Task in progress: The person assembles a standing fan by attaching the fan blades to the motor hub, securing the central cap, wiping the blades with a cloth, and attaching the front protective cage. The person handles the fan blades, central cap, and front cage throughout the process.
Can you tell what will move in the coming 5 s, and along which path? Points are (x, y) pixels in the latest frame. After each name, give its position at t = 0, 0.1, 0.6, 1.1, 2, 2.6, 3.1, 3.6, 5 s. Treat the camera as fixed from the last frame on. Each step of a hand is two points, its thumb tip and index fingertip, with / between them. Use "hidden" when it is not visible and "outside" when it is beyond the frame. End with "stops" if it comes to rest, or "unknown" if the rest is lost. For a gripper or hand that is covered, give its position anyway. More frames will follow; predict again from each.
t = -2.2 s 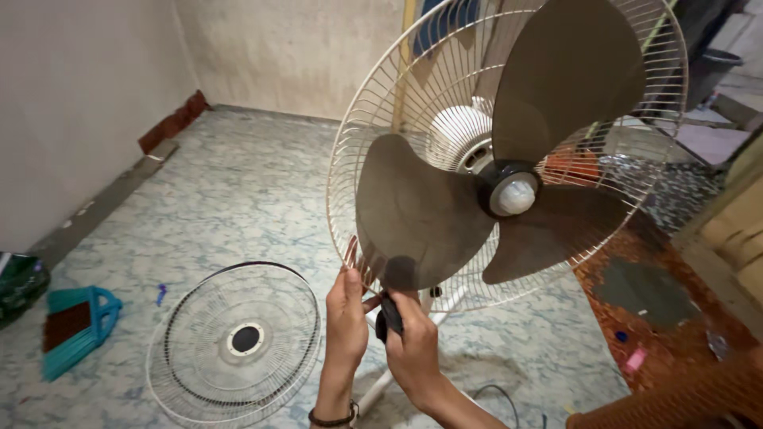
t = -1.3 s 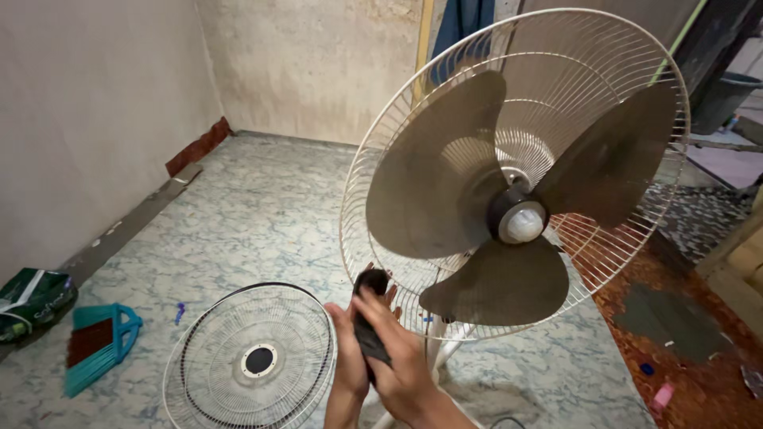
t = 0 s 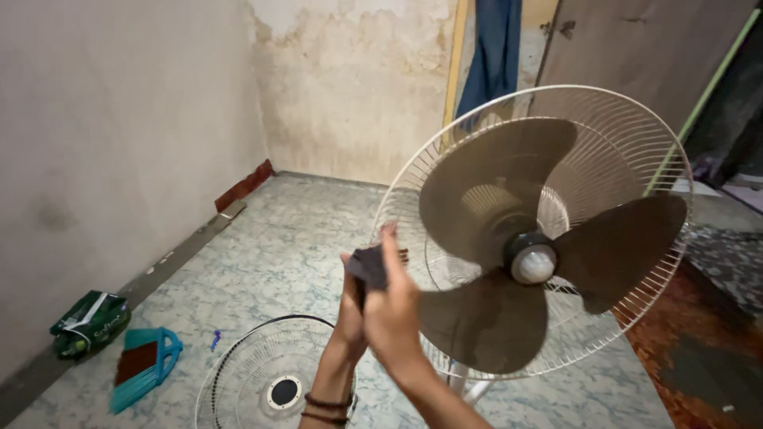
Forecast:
white standing fan with dark blades: (528, 253) (529, 252) (526, 258) (527, 272) (529, 282) (535, 286) (535, 285) (524, 283) (528, 286)
black cloth: (368, 269) (369, 285) (407, 361) (674, 341) (656, 344) (730, 145) (480, 171) (726, 198) (692, 219)
left hand: (344, 257)/(392, 245) (341, 255)/(387, 240) (370, 257)/(385, 233) (374, 254)/(380, 238) (376, 267)/(381, 253) (420, 220)/(414, 172) (444, 188)/(442, 174) (434, 176)/(441, 159) (447, 192)/(456, 172)
right hand: (380, 282)/(390, 228) (382, 302)/(379, 243) (412, 370)/(411, 353) (699, 346)/(679, 326) (674, 346)/(659, 326) (683, 165)/(702, 128) (508, 163)/(492, 146) (737, 194)/(742, 206) (746, 202)/(734, 153)

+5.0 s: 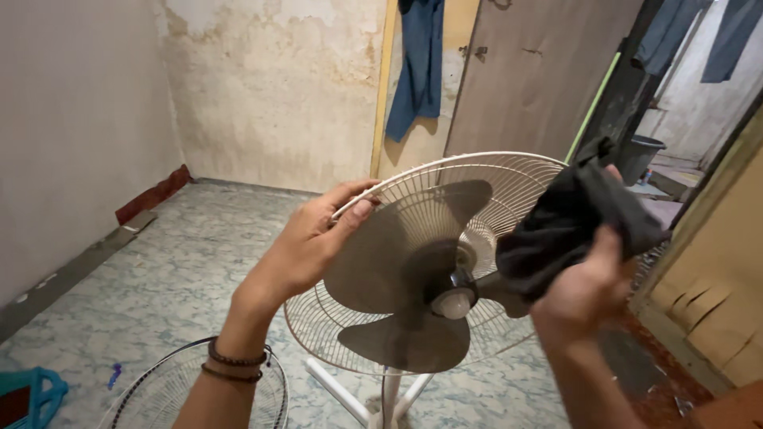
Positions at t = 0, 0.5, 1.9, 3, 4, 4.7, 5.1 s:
white standing fan with dark blades: (448, 291) (448, 294) (362, 315) stops
black cloth: (570, 229) (514, 237) (567, 343) outside hidden hidden hidden
white wire front fan cage: (185, 393) (185, 393) (185, 393) (185, 393) (183, 386) (162, 352) (171, 349)
left hand: (370, 205)/(380, 184) (355, 210)/(371, 211) outside/(514, 421) outside outside outside outside
right hand: (610, 213)/(602, 171) (541, 232)/(540, 190) (594, 310)/(575, 313) outside outside outside outside

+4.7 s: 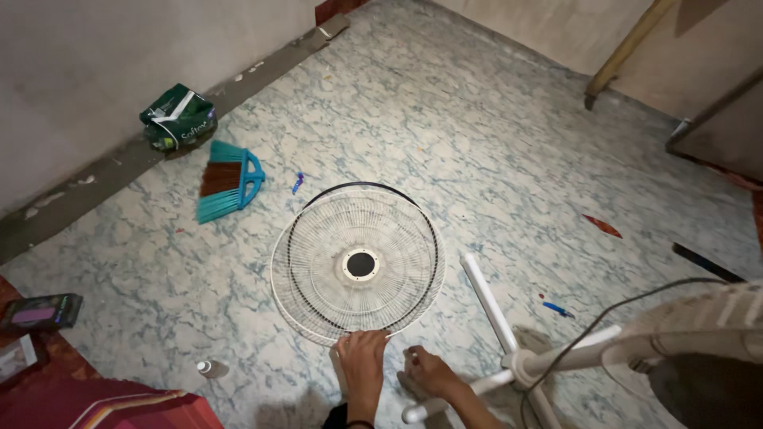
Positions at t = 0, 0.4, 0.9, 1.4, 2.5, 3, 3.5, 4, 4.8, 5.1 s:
white wire front fan cage: (359, 265) (363, 252) (368, 228) (393, 223) (348, 280) (355, 294) (358, 296) (358, 309) stops
black fan rim ring with clip: (362, 257) (363, 254) (366, 281) (396, 291) (515, 279) (532, 279) (510, 269) (440, 303) outside outside
left hand: (389, 335)/(388, 330) (390, 332)/(391, 324) (382, 302)/(380, 297) (351, 284)/(346, 276) (291, 326)/(301, 329) (309, 342)/(315, 352) (338, 344)/(320, 373) (338, 332)/(302, 347) outside outside
right hand: (406, 366)/(407, 349) (392, 349)/(394, 346) (397, 359)/(396, 351) (425, 368)/(429, 363) (489, 364)/(491, 353) (510, 362)/(504, 341) (484, 359)/(485, 349) (462, 364)/(471, 350) (559, 413)/(566, 385) outside

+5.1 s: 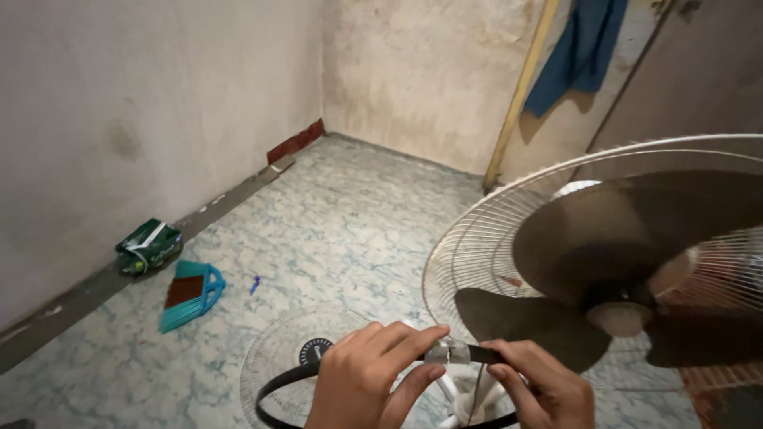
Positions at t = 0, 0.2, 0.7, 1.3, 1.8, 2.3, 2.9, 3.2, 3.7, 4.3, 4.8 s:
black fan rim ring with clip: (393, 393) (432, 391) (592, 383) (702, 403) (704, 379) (708, 363) (714, 313) (701, 300) (676, 293) (666, 284) (709, 298)
left hand: (443, 370)/(442, 329) (467, 361)/(467, 324) (569, 316)/(556, 292) (724, 327)/(687, 299) (681, 258)/(652, 250) (663, 257)/(659, 227) (607, 180)/(601, 159) (602, 160)/(598, 140) (561, 155)/(558, 136) (547, 158)/(543, 132) (598, 186)/(623, 137)
right hand: (494, 366)/(490, 346) (521, 353)/(518, 324) (639, 312)/(624, 273) (759, 329)/(750, 271) outside outside outside outside outside outside outside

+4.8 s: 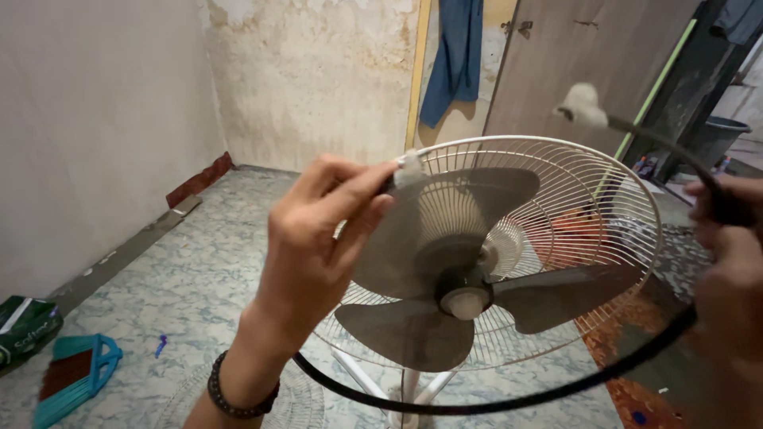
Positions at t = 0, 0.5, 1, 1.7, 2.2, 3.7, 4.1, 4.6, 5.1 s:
black fan rim ring with clip: (507, 274) (482, 321) (482, 325) (483, 327) (483, 335) (496, 329) (483, 339) (479, 341) (489, 369)
left hand: (389, 198)/(394, 157) (414, 239)/(430, 187) (405, 247)/(428, 198) (389, 252)/(427, 201) (387, 263)/(434, 209) (358, 308)/(386, 278) (329, 329)/(355, 299) (326, 335)/(356, 287) (407, 309)/(425, 252)
right hand: (714, 222)/(699, 194) (613, 228)/(611, 232) (618, 237)/(607, 223) (616, 235)/(609, 219) (605, 244)/(598, 226) (585, 349)/(560, 325) (571, 373)/(548, 343) (574, 357)/(552, 327) (623, 314)/(602, 290)

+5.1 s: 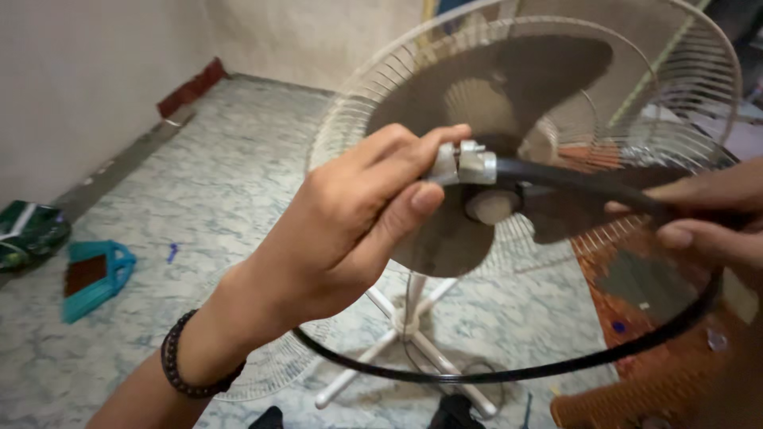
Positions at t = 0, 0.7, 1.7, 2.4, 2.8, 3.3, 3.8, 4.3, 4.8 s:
black fan rim ring with clip: (507, 274) (599, 326) (597, 351) (536, 353) (499, 349) (492, 345) (501, 346) (514, 357) (511, 356)
left hand: (439, 196)/(463, 134) (586, 255)/(610, 227) (610, 288)/(628, 279) (534, 306)/(549, 302) (491, 297)/(506, 294) (488, 302)/(501, 298) (486, 301)/(500, 297) (500, 306)/(514, 304) (499, 304)/(511, 303)
right hand: (649, 229)/(628, 205) outside/(740, 270) (728, 310)/(705, 290) (644, 345)/(616, 332) (607, 341)/(587, 325) (599, 332)/(577, 313) (616, 335)/(594, 317) (624, 342)/(609, 336) (614, 348)/(600, 324)

